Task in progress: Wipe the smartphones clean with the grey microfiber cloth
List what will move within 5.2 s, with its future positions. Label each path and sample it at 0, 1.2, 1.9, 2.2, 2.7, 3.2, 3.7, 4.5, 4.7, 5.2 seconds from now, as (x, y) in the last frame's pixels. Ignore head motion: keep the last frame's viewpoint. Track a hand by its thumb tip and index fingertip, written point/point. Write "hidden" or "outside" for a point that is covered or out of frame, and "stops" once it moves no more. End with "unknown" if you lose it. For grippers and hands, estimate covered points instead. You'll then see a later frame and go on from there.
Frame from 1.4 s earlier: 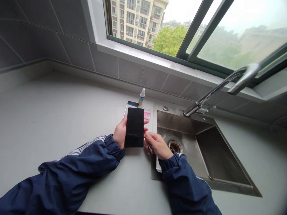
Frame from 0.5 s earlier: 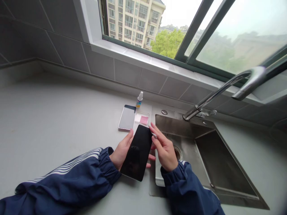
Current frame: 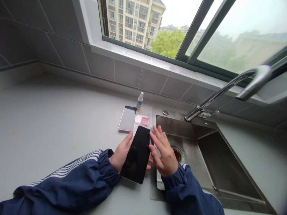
grey microfiber cloth: (152, 139) (144, 142) (142, 146) (146, 142) (141, 148) (145, 146) (152, 141) (143, 154) (146, 152) (143, 157)
left hand: (134, 132)/(151, 138) (137, 135)/(148, 131) (136, 134)/(149, 133) (136, 134)/(150, 132) (135, 133)/(152, 137) (137, 135)/(152, 141) (138, 135)/(152, 138) (134, 131)/(153, 138) (134, 131)/(152, 136) (133, 131)/(153, 140)
right hand: (152, 147)/(150, 131) (138, 161)/(140, 137) (135, 165)/(137, 140) (136, 162)/(140, 137) (133, 171)/(133, 145) (137, 167)/(136, 146) (144, 157)/(145, 138) (138, 201)/(133, 166) (144, 179)/(139, 156) (138, 195)/(134, 164)

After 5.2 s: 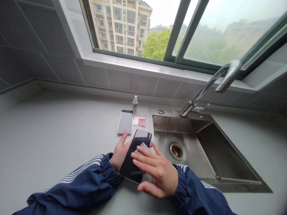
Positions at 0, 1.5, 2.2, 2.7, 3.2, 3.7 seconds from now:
grey microfiber cloth: (141, 154) (141, 152) (145, 146) (143, 149) (139, 155) (136, 157)
right hand: (139, 188)/(133, 161) (143, 185)/(137, 163) (147, 157)/(142, 145) (149, 162)/(140, 150) (144, 170)/(136, 157) (138, 182)/(132, 160)

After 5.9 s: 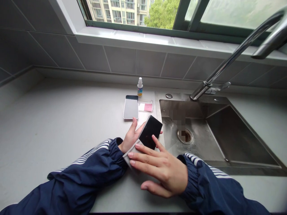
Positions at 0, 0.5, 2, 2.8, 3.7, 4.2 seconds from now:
grey microfiber cloth: (134, 155) (143, 142) (152, 133) (145, 142) (153, 131) (138, 154)
right hand: (143, 184)/(132, 162) (147, 161)/(139, 143) (153, 148)/(146, 134) (146, 165)/(140, 144) (150, 149)/(146, 133) (144, 183)/(135, 167)

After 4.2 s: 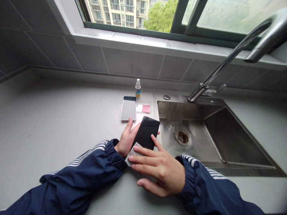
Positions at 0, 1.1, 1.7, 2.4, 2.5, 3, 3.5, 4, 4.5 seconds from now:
grey microfiber cloth: (135, 155) (148, 134) (147, 136) (153, 127) (152, 129) (148, 146) (156, 127) (156, 123) (155, 124)
left hand: (133, 118)/(153, 121) (138, 119)/(156, 121) (139, 119)/(156, 121) (137, 119)/(153, 118) (137, 119)/(153, 119) (135, 118)/(153, 119) (137, 119)/(153, 119) (145, 127)/(161, 140) (145, 127)/(161, 146)
right hand: (140, 185)/(131, 169) (148, 150)/(143, 137) (149, 149)/(142, 138) (153, 143)/(148, 129) (153, 145)/(147, 132) (153, 164)/(144, 148) (155, 140)/(152, 126) (153, 143)/(155, 121) (156, 140)/(155, 122)

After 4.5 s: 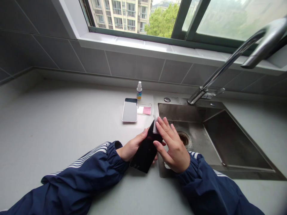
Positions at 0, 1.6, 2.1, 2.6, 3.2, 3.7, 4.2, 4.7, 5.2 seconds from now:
white smartphone with black screen: (148, 148) (147, 152) (141, 157) (143, 150) (144, 143) (144, 144) (146, 148) (145, 149) (142, 143)
grey microfiber cloth: (156, 125) (161, 131) (155, 124) (153, 125) (147, 135) (147, 137) (155, 125) (146, 138) (141, 154)
left hand: (146, 128)/(162, 148) (154, 138)/(159, 133) (148, 133)/(154, 158) (148, 128)/(158, 141) (137, 123)/(158, 128) (138, 122)/(158, 126) (142, 126)/(159, 129) (139, 124)/(159, 129) (133, 121)/(160, 133)
right hand: (157, 142)/(156, 123) (169, 138)/(160, 130) (160, 153)/(158, 127) (153, 146)/(149, 128) (151, 151)/(144, 139) (148, 155)/(142, 139) (151, 147)/(152, 126) (147, 158)/(142, 138) (147, 174)/(137, 158)

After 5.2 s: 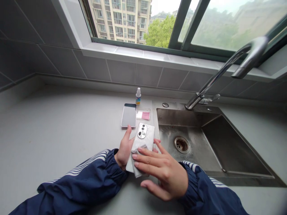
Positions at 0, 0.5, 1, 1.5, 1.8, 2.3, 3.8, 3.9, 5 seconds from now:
white smartphone with black screen: (141, 149) (141, 148) (140, 148) (144, 158) (144, 158) (140, 148) (143, 158) stops
grey microfiber cloth: (140, 161) (140, 160) (149, 149) (154, 133) (150, 138) (135, 161) (154, 130) (151, 135) (154, 135)
left hand: (132, 126)/(159, 139) (132, 126)/(158, 138) (133, 126)/(157, 132) (142, 132)/(161, 138) (141, 131)/(158, 136) (129, 126)/(157, 140) (144, 134)/(166, 156) (144, 132)/(165, 146) (144, 130)/(165, 144)
right hand: (145, 182)/(135, 165) (146, 188)/(134, 167) (152, 163)/(143, 151) (151, 153)/(153, 130) (149, 159)/(143, 141) (139, 192)/(130, 170) (153, 154)/(150, 135) (152, 157)/(147, 140) (152, 151)/(149, 134)

